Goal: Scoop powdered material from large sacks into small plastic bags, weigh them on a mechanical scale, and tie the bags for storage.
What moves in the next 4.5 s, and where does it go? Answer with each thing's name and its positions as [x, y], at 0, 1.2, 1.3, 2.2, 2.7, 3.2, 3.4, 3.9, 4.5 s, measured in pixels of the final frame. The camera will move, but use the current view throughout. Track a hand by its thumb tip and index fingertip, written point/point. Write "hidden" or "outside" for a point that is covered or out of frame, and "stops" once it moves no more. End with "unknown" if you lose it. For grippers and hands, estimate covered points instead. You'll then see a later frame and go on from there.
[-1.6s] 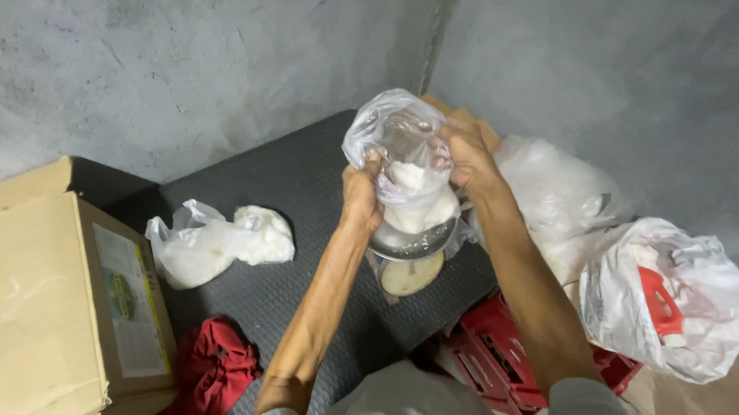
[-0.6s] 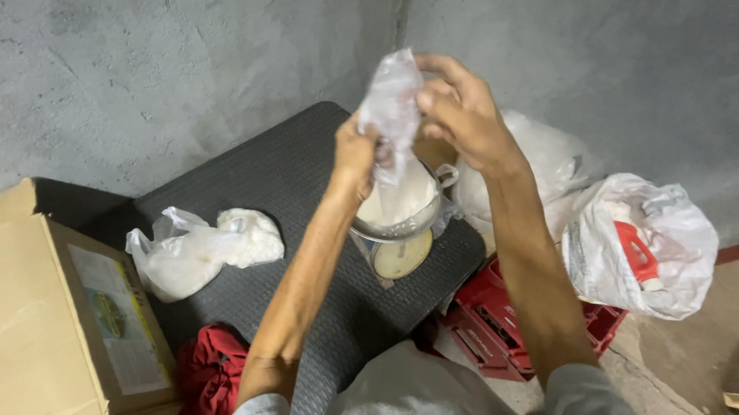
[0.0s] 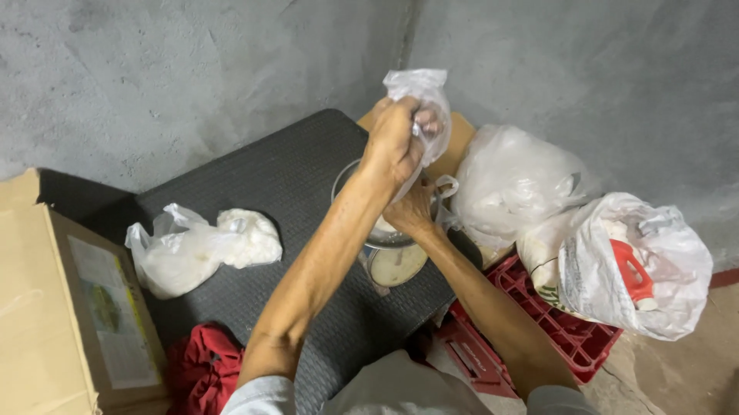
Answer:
clear plastic bag of white powder: [413, 156] [403, 208] [404, 209] [398, 221] [411, 222] [430, 221] [432, 223] [422, 202] [426, 225]
left hand: [419, 99]/[417, 97] [423, 181]/[409, 168] [424, 175]/[413, 165] [399, 82]/[415, 83] [317, 166]/[320, 122] [342, 152]/[360, 130] [351, 135]/[372, 107] [406, 181]/[297, 86] [417, 177]/[405, 168]
right hand: [371, 198]/[389, 174] [393, 112]/[392, 107] [392, 106]/[391, 99] [431, 113]/[415, 98] [494, 117]/[498, 100] [527, 122]/[517, 108] [527, 125]/[516, 115] [545, 87]/[533, 74] [425, 109]/[412, 83]

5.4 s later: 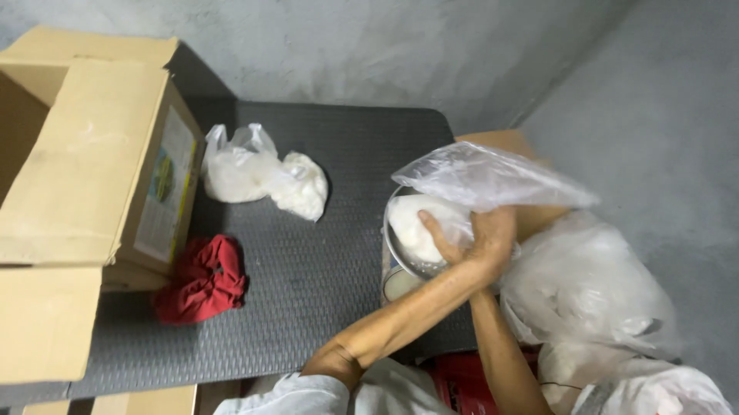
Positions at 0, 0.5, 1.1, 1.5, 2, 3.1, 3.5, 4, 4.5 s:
clear plastic bag of white powder: [427, 219] [420, 215] [413, 176] [433, 226] [423, 227] [451, 237] [426, 205] [428, 232] [427, 232]
left hand: [487, 172]/[478, 160] [492, 177]/[480, 165] [441, 249]/[436, 192] [446, 208]/[446, 207] [439, 211]/[442, 210] [459, 209]/[452, 206] [428, 236]/[439, 229] [420, 230]/[433, 221] [420, 199]/[425, 194]
right hand: [427, 236]/[438, 195] [453, 203]/[449, 185] [444, 198]/[441, 186] [467, 179]/[457, 171] [580, 256]/[569, 248] [341, 218]/[387, 189] [407, 268]/[401, 258] [419, 182]/[417, 188] [447, 224]/[455, 221]

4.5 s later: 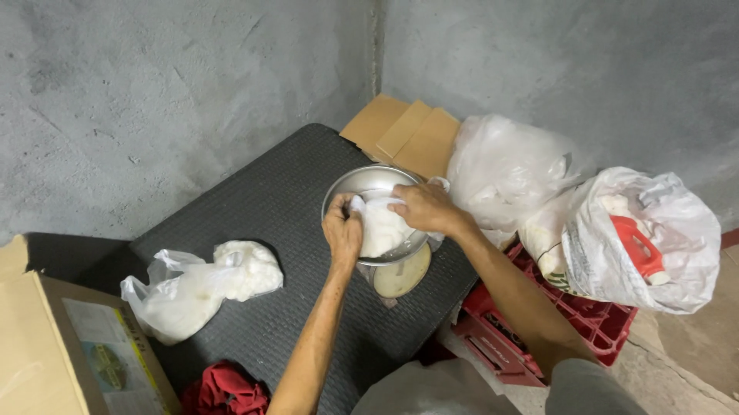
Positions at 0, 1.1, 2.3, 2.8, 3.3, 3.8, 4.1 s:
clear plastic bag of white powder: [381, 225] [368, 198] [375, 217] [375, 218] [374, 220] [384, 221] [388, 221]
left hand: [356, 205]/[357, 198] [356, 205]/[359, 203] [369, 210]/[368, 202] [366, 209]/[372, 204] [371, 208]/[369, 200] [378, 208]/[373, 202] [384, 212]/[372, 206]
right hand: [390, 207]/[394, 200] [369, 214]/[370, 204] [380, 200]/[382, 192] [379, 198]/[378, 191] [374, 206]/[381, 200] [386, 189]/[385, 181] [386, 187]/[387, 191]

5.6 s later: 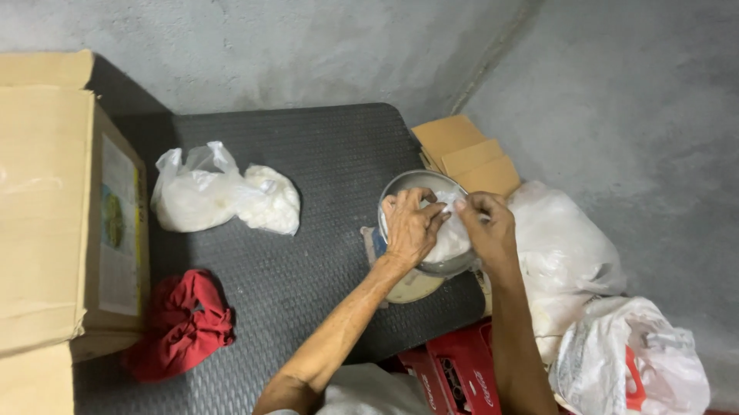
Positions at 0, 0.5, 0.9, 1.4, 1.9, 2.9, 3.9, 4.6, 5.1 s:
clear plastic bag of white powder: [447, 228] [444, 229] [438, 234] [356, 241] [267, 274] [247, 252] stops
translucent plastic carrier bag: hidden hidden hidden hidden hidden hidden [447, 279] [436, 307] [341, 333]
left hand: [446, 218]/[444, 207] [446, 218]/[444, 210] [459, 214]/[459, 206] [376, 217]/[374, 205] [257, 260]/[257, 250] [324, 267]/[318, 264] [459, 294]/[453, 290] [410, 327]/[414, 319] [294, 353]/[292, 347]
right hand: [460, 204]/[464, 202] [452, 233]/[467, 206] [458, 218]/[458, 208] [379, 218]/[381, 210] [267, 260]/[266, 250] [336, 284]/[331, 275] [444, 316]/[443, 312] [451, 329]/[448, 328] [397, 326]/[389, 331]

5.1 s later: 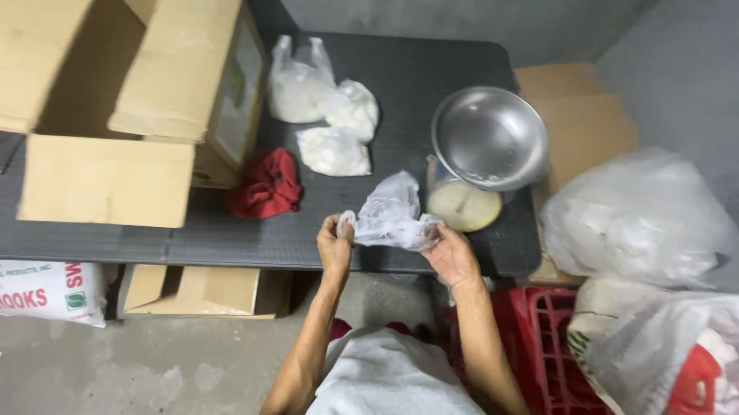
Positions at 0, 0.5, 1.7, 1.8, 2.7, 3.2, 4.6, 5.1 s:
clear plastic bag of white powder: [334, 152] [334, 152] [334, 152] [334, 152] [327, 160] [344, 167] [366, 196] [362, 191]
translucent plastic carrier bag: [390, 217] [348, 218] [342, 168] [331, 160] [285, 111] [290, 114] [341, 145] [354, 175]
left hand: [348, 221]/[348, 219] [288, 216]/[301, 211] [318, 172]/[316, 170] [301, 157]/[306, 160] [245, 122]/[257, 119] [249, 126]/[260, 122] [315, 154]/[332, 154] [328, 182]/[340, 183]
right hand: [442, 224]/[433, 225] [394, 204]/[394, 198] [370, 161]/[376, 144] [375, 149]/[371, 143] [325, 159]/[326, 130] [361, 166]/[360, 145] [374, 165]/[372, 163] [375, 173]/[375, 172]

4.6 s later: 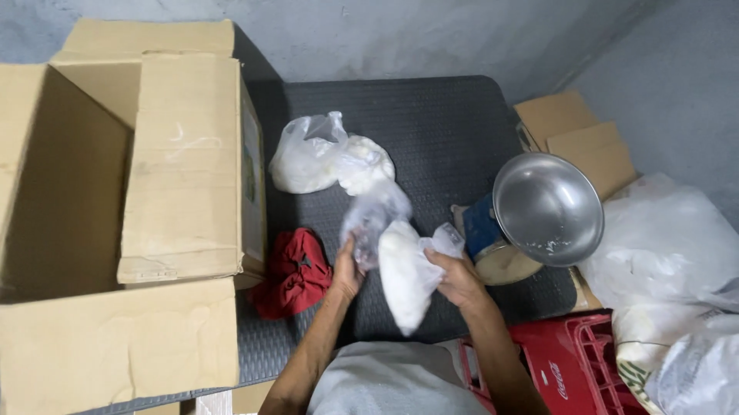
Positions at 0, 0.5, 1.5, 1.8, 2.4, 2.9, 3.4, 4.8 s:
clear plastic bag of white powder: [410, 274] [391, 256] [400, 242] [393, 248] [367, 215] [342, 201] [336, 195] [362, 225]
translucent plastic carrier bag: [374, 219] [389, 247] [390, 245] [385, 250] [360, 211] [338, 193] [333, 188] [351, 212]
left hand: [348, 233]/[363, 227] [363, 258]/[373, 255] [370, 239]/[372, 234] [359, 236]/[361, 231] [317, 191]/[323, 182] [296, 170]/[300, 167] [304, 173]/[301, 161] [485, 336]/[496, 320]
right hand: [427, 253]/[420, 246] [411, 244]/[409, 241] [389, 270]/[386, 254] [412, 230]/[429, 213] [393, 202]/[395, 199] [368, 163]/[368, 163] [361, 167]/[359, 163] [492, 333]/[496, 317]

